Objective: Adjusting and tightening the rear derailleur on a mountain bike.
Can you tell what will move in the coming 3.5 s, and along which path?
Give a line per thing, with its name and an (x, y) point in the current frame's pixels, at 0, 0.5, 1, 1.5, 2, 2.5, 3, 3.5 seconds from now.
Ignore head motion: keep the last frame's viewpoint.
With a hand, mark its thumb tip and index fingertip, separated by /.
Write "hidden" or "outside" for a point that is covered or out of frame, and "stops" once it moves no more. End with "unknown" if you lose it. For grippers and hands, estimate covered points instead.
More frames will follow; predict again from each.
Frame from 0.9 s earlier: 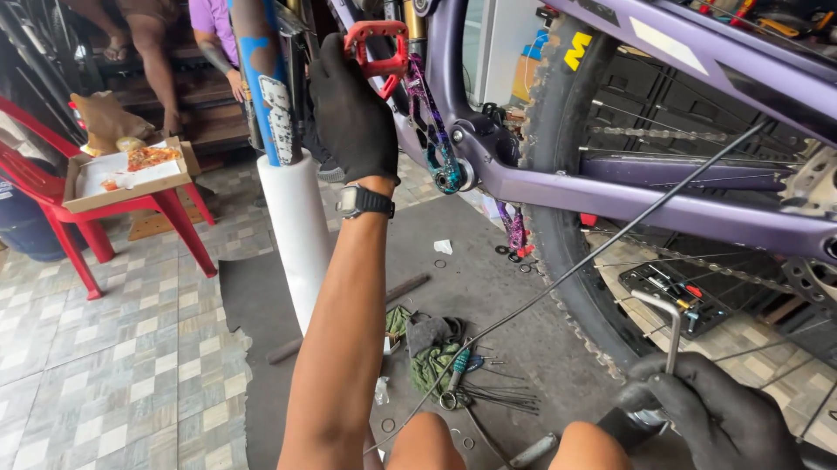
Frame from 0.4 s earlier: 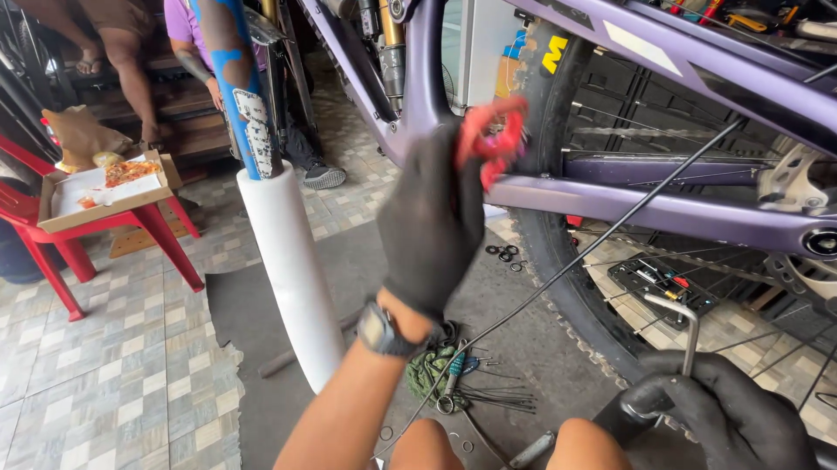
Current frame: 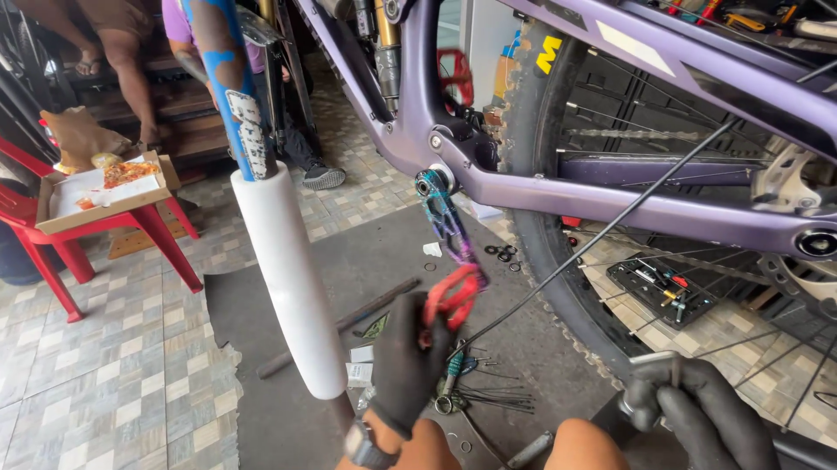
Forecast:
silver hex key: (671, 359) (647, 347) (499, 235) (487, 185) (490, 188) (451, 195) (446, 175) (472, 174)
red pedal on multicolored crank arm: (456, 287) (402, 283) stops
long black cable housing: (573, 258) (573, 258) (468, 173) (454, 174) (461, 176) (450, 179) (441, 167) (393, 208)
left hand: (439, 315)/(430, 303) (484, 320)/(497, 298) (430, 186)/(443, 168) (432, 179)/(437, 166) (430, 184)/(438, 167) (429, 186)/(436, 171) (442, 187)/(448, 168) (394, 389)/(391, 372)
right hand: (676, 393)/(644, 375) (648, 360)/(619, 352) (521, 224)/(496, 194) (518, 177)/(510, 181) (525, 187)/(523, 188) (482, 184)/(482, 187) (458, 180)/(465, 169) (491, 179)/(497, 176)

